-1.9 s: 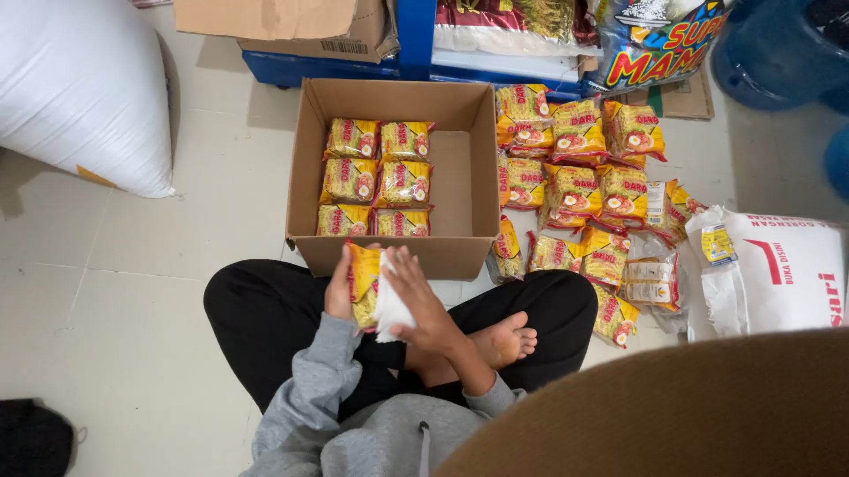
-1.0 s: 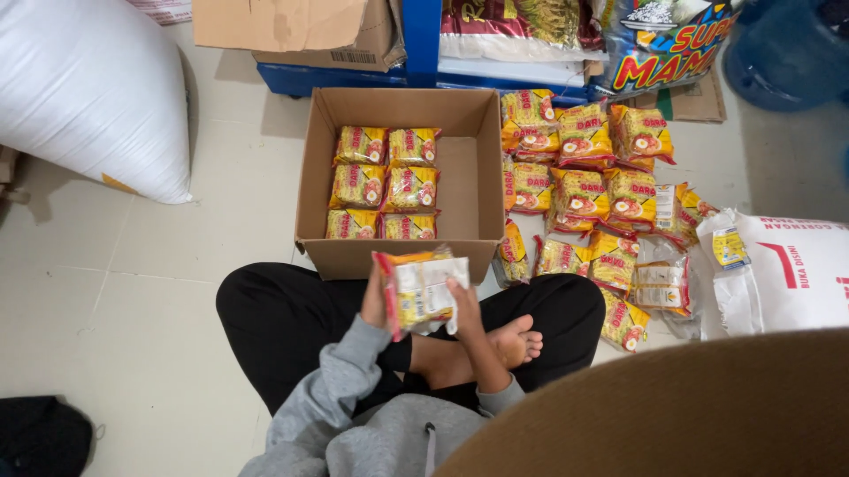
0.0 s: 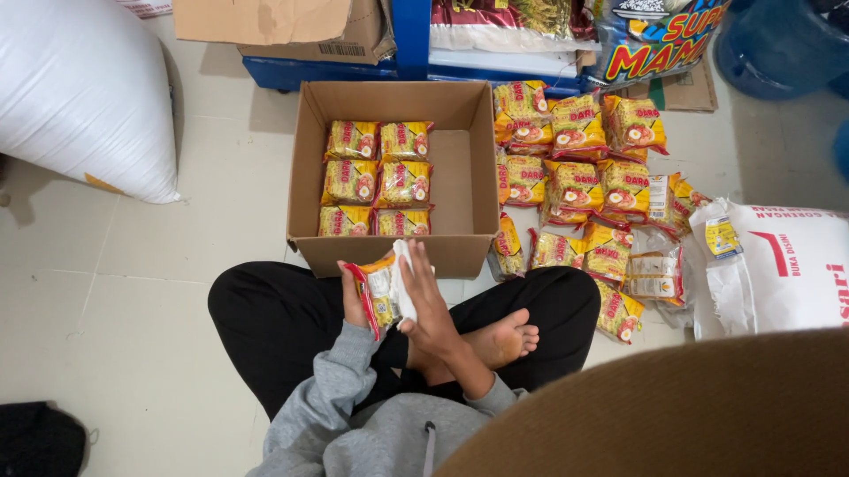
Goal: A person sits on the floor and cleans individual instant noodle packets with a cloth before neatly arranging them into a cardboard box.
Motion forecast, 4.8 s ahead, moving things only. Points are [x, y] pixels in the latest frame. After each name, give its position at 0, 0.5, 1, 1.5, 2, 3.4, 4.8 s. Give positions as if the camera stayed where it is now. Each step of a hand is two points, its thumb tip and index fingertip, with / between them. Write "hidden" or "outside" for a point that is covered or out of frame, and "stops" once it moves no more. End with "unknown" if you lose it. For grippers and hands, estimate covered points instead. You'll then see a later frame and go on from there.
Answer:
yellow instant noodle packet: [379, 291] [395, 285] [397, 297] [395, 290] [399, 304] stops
white cloth: [403, 282] [406, 300] [422, 275] [409, 291] [415, 298] [425, 274] [425, 275]
left hand: [339, 260]/[389, 246] [382, 266]/[408, 243] [375, 274]/[406, 240] [376, 265]/[399, 239] [399, 274]/[414, 255] [388, 269]/[411, 251] [385, 267]/[410, 251]
right hand: [404, 331]/[399, 255] [414, 317]/[397, 274] [425, 285]/[423, 248] [411, 307]/[404, 267] [419, 305]/[408, 267] [431, 279]/[422, 249] [429, 280]/[423, 248]

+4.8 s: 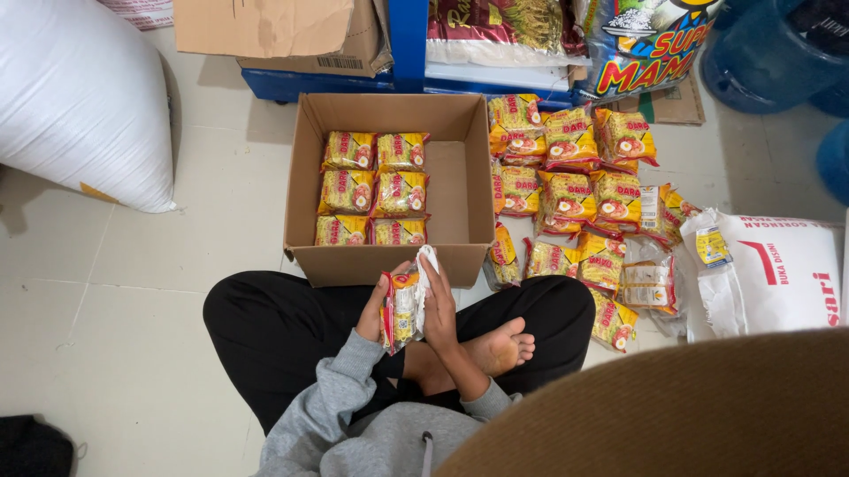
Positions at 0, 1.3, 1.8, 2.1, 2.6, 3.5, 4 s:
yellow instant noodle packet: [401, 309] [386, 302] [386, 299] [391, 303] [402, 305] [413, 330] [417, 332]
white cloth: [424, 284] [409, 294] [401, 304] [403, 304] [415, 296] [421, 301] [424, 301]
left hand: [384, 276]/[409, 260] [361, 266]/[394, 253] [374, 268]/[397, 258] [385, 271]/[399, 260] [403, 279]/[400, 263] [419, 285]/[410, 273] [426, 289]/[417, 273]
right hand: [429, 289]/[423, 257] [410, 305]/[403, 269] [396, 316]/[394, 277] [402, 312]/[400, 272] [412, 304]/[415, 263] [422, 291]/[411, 298] [426, 288]/[419, 303]

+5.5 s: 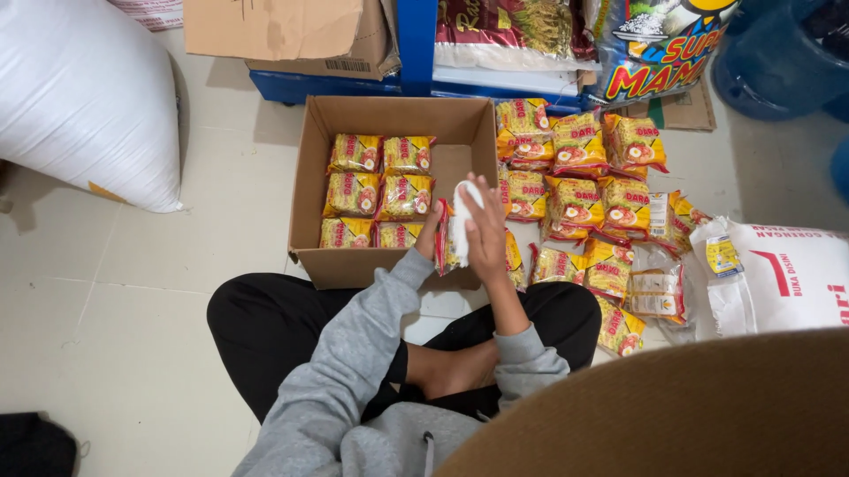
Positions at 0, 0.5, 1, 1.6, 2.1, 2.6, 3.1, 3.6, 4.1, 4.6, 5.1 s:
yellow instant noodle packet: [447, 236] [455, 198] [455, 215] [463, 210] [465, 213] [465, 214] [471, 221] [471, 219] [473, 222] [470, 229] [475, 222]
white cloth: [463, 220] [466, 223] [466, 216] [476, 224] [480, 225] [480, 226] [491, 230] [505, 227] [593, 240] [488, 218] [495, 218]
left hand: [439, 201]/[467, 194] [436, 194]/[450, 168] [452, 213]/[458, 174] [464, 219]/[458, 179] [468, 220]/[459, 180] [468, 221]/[459, 180] [471, 226]/[463, 182] [472, 227]/[464, 181] [472, 229]/[464, 182] [483, 240]/[472, 184] [484, 236]/[472, 184]
right hand: [469, 221]/[458, 187] [458, 234]/[468, 195] [468, 217]/[457, 188] [478, 223]/[478, 191] [484, 225]/[481, 195] [487, 222]/[478, 193] [496, 216]/[486, 189] [522, 219]/[527, 199] [578, 235]/[580, 217] [500, 221]/[492, 203] [498, 233]/[510, 203]

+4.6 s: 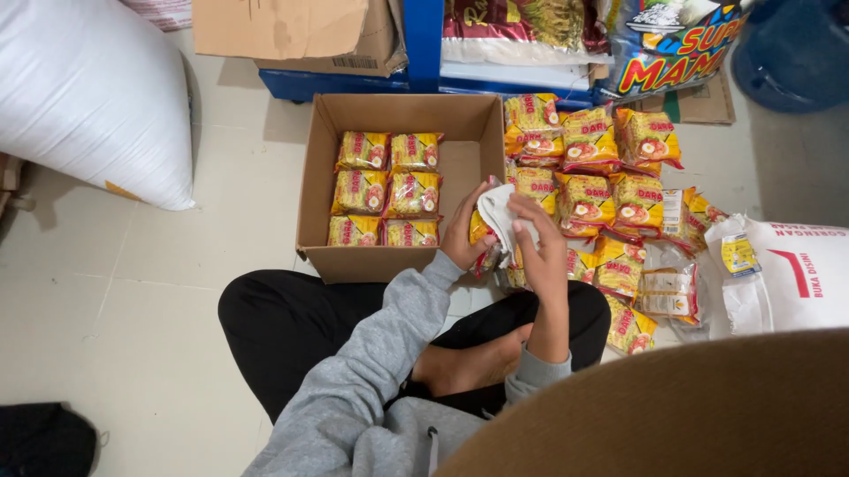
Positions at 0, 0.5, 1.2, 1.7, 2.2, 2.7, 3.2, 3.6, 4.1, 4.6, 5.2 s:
yellow instant noodle packet: [483, 231] [488, 223] [492, 221] [491, 237] [490, 236] [502, 224] [504, 221] [503, 228] [506, 226] [506, 232] [509, 246]
white cloth: [501, 220] [509, 219] [535, 249] [517, 238] [509, 233] [501, 238] [499, 237] [498, 245] [498, 252] [498, 274] [577, 259]
left hand: [496, 241]/[485, 184] [497, 238]/[485, 184] [500, 238]/[489, 182] [513, 272]/[503, 197] [510, 265]/[500, 200] [510, 262]/[502, 197] [510, 267]/[498, 197] [509, 264]/[500, 199] [513, 266]/[502, 202] [515, 263]/[506, 204] [519, 285]/[511, 205]
right hand: [514, 223]/[505, 205] [512, 235]/[524, 204] [558, 250]/[567, 241] [518, 261]/[514, 240] [508, 239]/[527, 210] [488, 263]/[493, 226] [484, 262]/[491, 228] [483, 274]/[486, 238] [490, 283]/[487, 247] [500, 307]/[486, 273] [580, 282]/[584, 242]

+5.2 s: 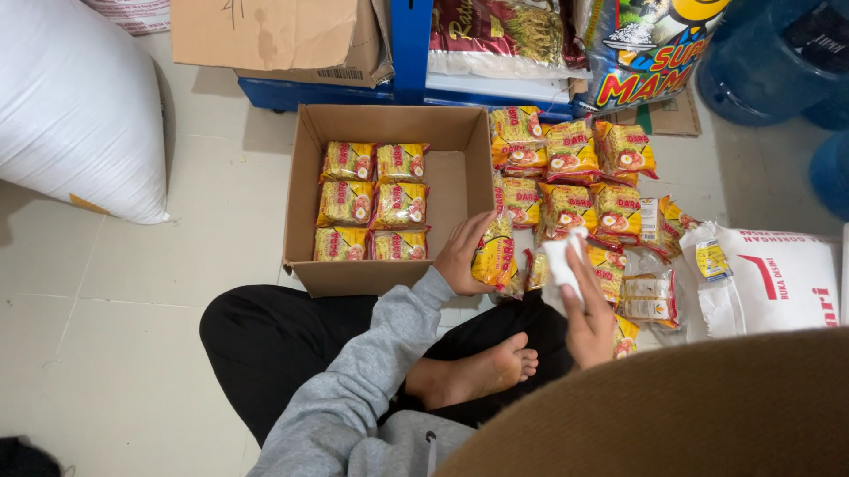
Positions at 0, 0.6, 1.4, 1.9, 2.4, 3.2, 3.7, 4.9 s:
yellow instant noodle packet: [495, 254] [487, 259] [489, 247] [449, 236] [430, 213] [460, 219] [475, 218] [474, 215]
white cloth: [564, 268] [482, 235] [509, 218] [479, 231] [466, 226] [494, 216] [501, 213] [501, 229]
left hand: [505, 293]/[496, 215] [503, 287]/[489, 228] [504, 278]/[490, 222] [426, 223]/[433, 204] [392, 187]/[413, 181] [462, 215]/[453, 186] [456, 224]/[447, 187] [476, 224]/[446, 187]
right hand: [566, 289]/[570, 251] [483, 259]/[464, 234] [524, 225]/[516, 208] [484, 226]/[480, 213] [461, 240]/[467, 202] [460, 242]/[499, 202] [473, 234]/[498, 206] [488, 234]/[515, 210]

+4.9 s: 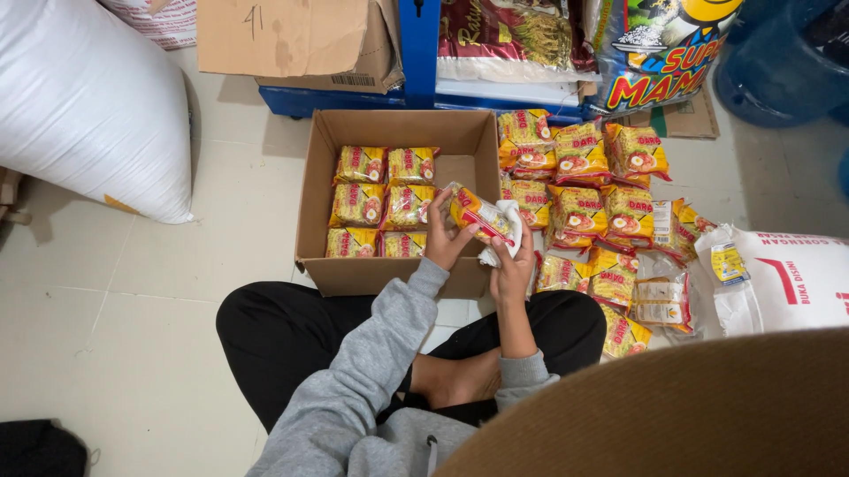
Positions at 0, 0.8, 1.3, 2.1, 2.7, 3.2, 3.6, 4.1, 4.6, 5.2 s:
yellow instant noodle packet: [479, 217] [465, 285] [426, 345] [417, 423] [431, 413] [467, 278] [456, 225] [463, 231] [446, 213] [455, 228]
white cloth: [505, 232] [497, 289] [471, 354] [427, 398] [439, 441] [482, 300] [454, 242] [499, 238] [486, 252] [488, 246]
left hand: [480, 226]/[451, 190] [454, 302]/[435, 249] [415, 414]/[370, 326] [438, 456]/[392, 351] [459, 460]/[445, 364] [471, 286]/[463, 246] [463, 249]/[454, 205] [472, 265]/[461, 197] [461, 244]/[438, 180] [463, 252]/[452, 201]
right hand: [493, 236]/[520, 213] [475, 298]/[489, 279] [456, 363]/[469, 330] [426, 404]/[410, 383] outside/[413, 439] [485, 317]/[464, 288] [453, 257]/[444, 230] [522, 225]/[505, 215] [495, 247]/[491, 245] [486, 254]/[497, 224]

